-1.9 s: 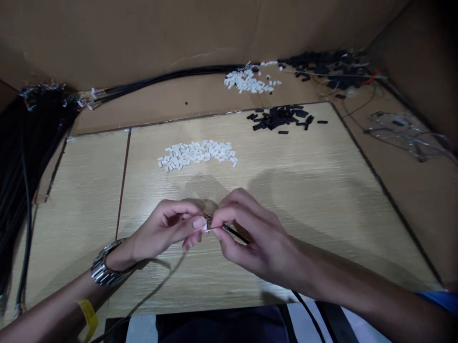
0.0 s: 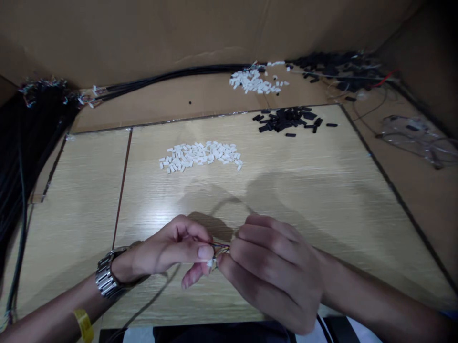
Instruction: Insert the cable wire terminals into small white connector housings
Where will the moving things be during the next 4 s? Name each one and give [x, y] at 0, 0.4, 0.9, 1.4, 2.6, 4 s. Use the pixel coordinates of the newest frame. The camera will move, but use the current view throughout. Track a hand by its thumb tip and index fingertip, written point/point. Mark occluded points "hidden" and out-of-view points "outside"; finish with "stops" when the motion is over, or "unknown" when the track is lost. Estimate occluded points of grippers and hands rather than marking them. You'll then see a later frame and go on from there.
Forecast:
black cable with colored wire ends: [226, 248] [222, 245] [222, 241] [220, 251] [228, 249] [245, 251]
small white connector housing: [210, 262] [212, 261] [211, 251] [209, 258] [208, 249] [215, 252]
left hand: [216, 253]/[206, 273] [218, 250]/[209, 272] [215, 240]/[210, 257] [209, 257]/[206, 254] [213, 242]/[209, 248] [217, 251]/[212, 262]
right hand: [233, 275]/[224, 272] [233, 272]/[224, 270] [232, 266]/[221, 268] [225, 269]/[216, 271] [221, 262]/[211, 266] [227, 255]/[227, 261]

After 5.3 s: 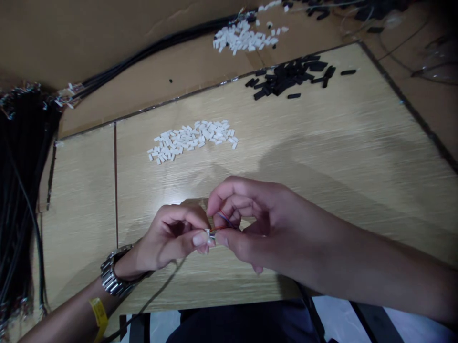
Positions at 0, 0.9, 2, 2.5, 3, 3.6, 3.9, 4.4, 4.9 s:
black cable with colored wire ends: [233, 225] [242, 228] [225, 208] [225, 203] [219, 215] [218, 225] [218, 223] [218, 219] [217, 217]
small white connector housing: [209, 237] [214, 237] [198, 216] [198, 213] [193, 218] [186, 224] [188, 222] stops
left hand: [210, 237]/[212, 247] [216, 240]/[216, 244] [199, 217]/[201, 223] [198, 213]/[200, 224] [193, 218]/[193, 223] [186, 220]/[184, 227] [186, 220]/[187, 225] [185, 217]/[188, 225] [187, 218]/[190, 222]
right hand: [219, 236]/[210, 223] [223, 232]/[214, 210] [206, 217]/[217, 202] [205, 207]/[207, 208] [207, 224]/[201, 229] [200, 236]/[198, 244] [202, 237]/[203, 240] [200, 226]/[200, 233] [198, 225]/[199, 237]

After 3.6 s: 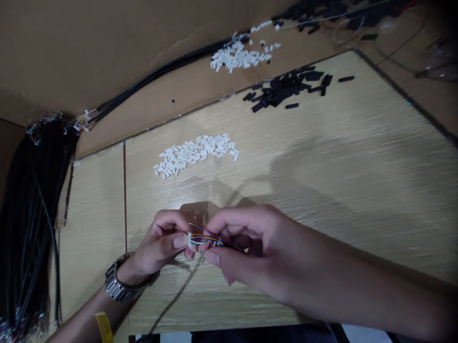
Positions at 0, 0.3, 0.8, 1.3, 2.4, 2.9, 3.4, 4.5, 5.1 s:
black cable with colored wire ends: [220, 242] [221, 240] [221, 235] [220, 233] [204, 222] [218, 228] [216, 223] [223, 240] [216, 234]
small white connector housing: [190, 240] [192, 238] [192, 235] [194, 235] [190, 226] [191, 225] [190, 224] [190, 239] [197, 245]
left hand: [190, 237]/[188, 243] [190, 237]/[191, 242] [189, 233]/[192, 241] [190, 235]/[194, 238] [190, 222]/[193, 229] [190, 223]/[192, 230] [190, 221]/[192, 230] [177, 221]/[194, 238] [193, 240]/[200, 260]
right hand: [202, 255]/[201, 262] [205, 255]/[206, 258] [204, 243]/[204, 249] [201, 242]/[203, 254] [222, 250]/[205, 233] [198, 241]/[207, 235] [197, 233]/[205, 239] [203, 246]/[201, 256] [197, 241]/[200, 250]

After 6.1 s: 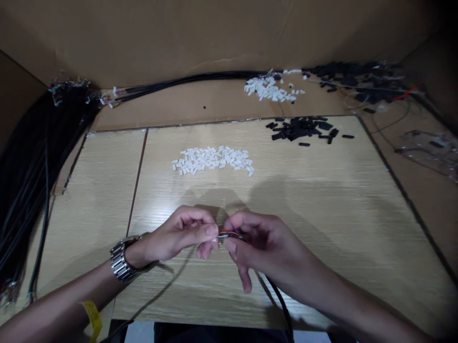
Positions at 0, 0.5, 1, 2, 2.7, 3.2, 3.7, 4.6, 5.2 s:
small white connector housing: [215, 236] [216, 233] [216, 233] [219, 233] [220, 226] [220, 230] [220, 232] stops
left hand: [218, 229]/[214, 248] [218, 225]/[215, 245] [221, 225]/[215, 244] [224, 224]/[217, 247] [223, 220]/[218, 241] [224, 229]/[220, 244] [224, 231]/[218, 245] stops
right hand: [220, 247]/[219, 249] [220, 238]/[223, 244] [221, 236]/[224, 238] [225, 239]/[231, 248] [222, 234]/[224, 238] [224, 238]/[228, 238] [226, 242]/[230, 245] [222, 247]/[228, 244] [222, 244]/[229, 245]

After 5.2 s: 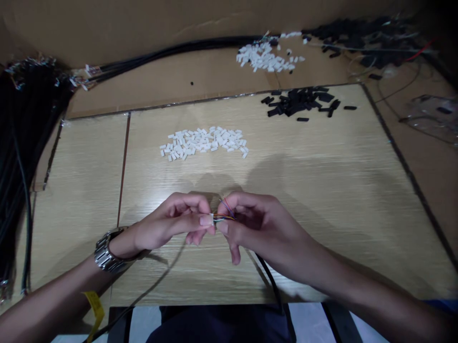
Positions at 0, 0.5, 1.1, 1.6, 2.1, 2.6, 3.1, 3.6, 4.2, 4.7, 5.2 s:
right hand: [214, 229]/[221, 230] [214, 228]/[220, 228] [217, 225]/[220, 230] [217, 224]/[225, 236] [217, 224]/[229, 237] [216, 225]/[229, 237] [216, 227]/[231, 236] [214, 231]/[231, 235] [215, 228]/[230, 237] stops

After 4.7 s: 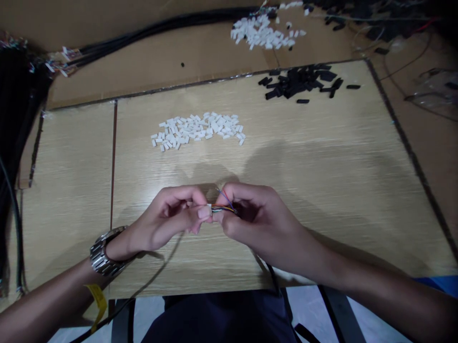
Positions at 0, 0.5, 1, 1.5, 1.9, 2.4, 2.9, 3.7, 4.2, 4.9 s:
black cable with colored wire ends: [233, 210] [233, 209] [231, 208] [229, 206] [231, 209] [232, 211] [228, 206] [227, 199] [222, 208] [218, 204]
small white connector housing: [210, 211] [209, 209] [209, 210] [208, 208] [209, 209] [210, 210] [208, 207] [206, 204] [197, 197] [195, 193]
left hand: [210, 209]/[204, 224] [210, 208]/[204, 224] [209, 209]/[206, 224] [209, 207]/[206, 222] [211, 207]/[206, 224] [211, 208]/[205, 224] [209, 205]/[206, 220] [205, 204]/[202, 217] [194, 184]/[193, 198] [193, 213]/[202, 209]
right hand: [214, 218]/[229, 228] [213, 216]/[228, 228] [214, 219]/[223, 236] [220, 218]/[228, 238] [216, 220]/[225, 238] [214, 220]/[236, 238] [207, 214]/[216, 223] [213, 205]/[216, 209] [204, 219]/[213, 224] [206, 212]/[215, 221]

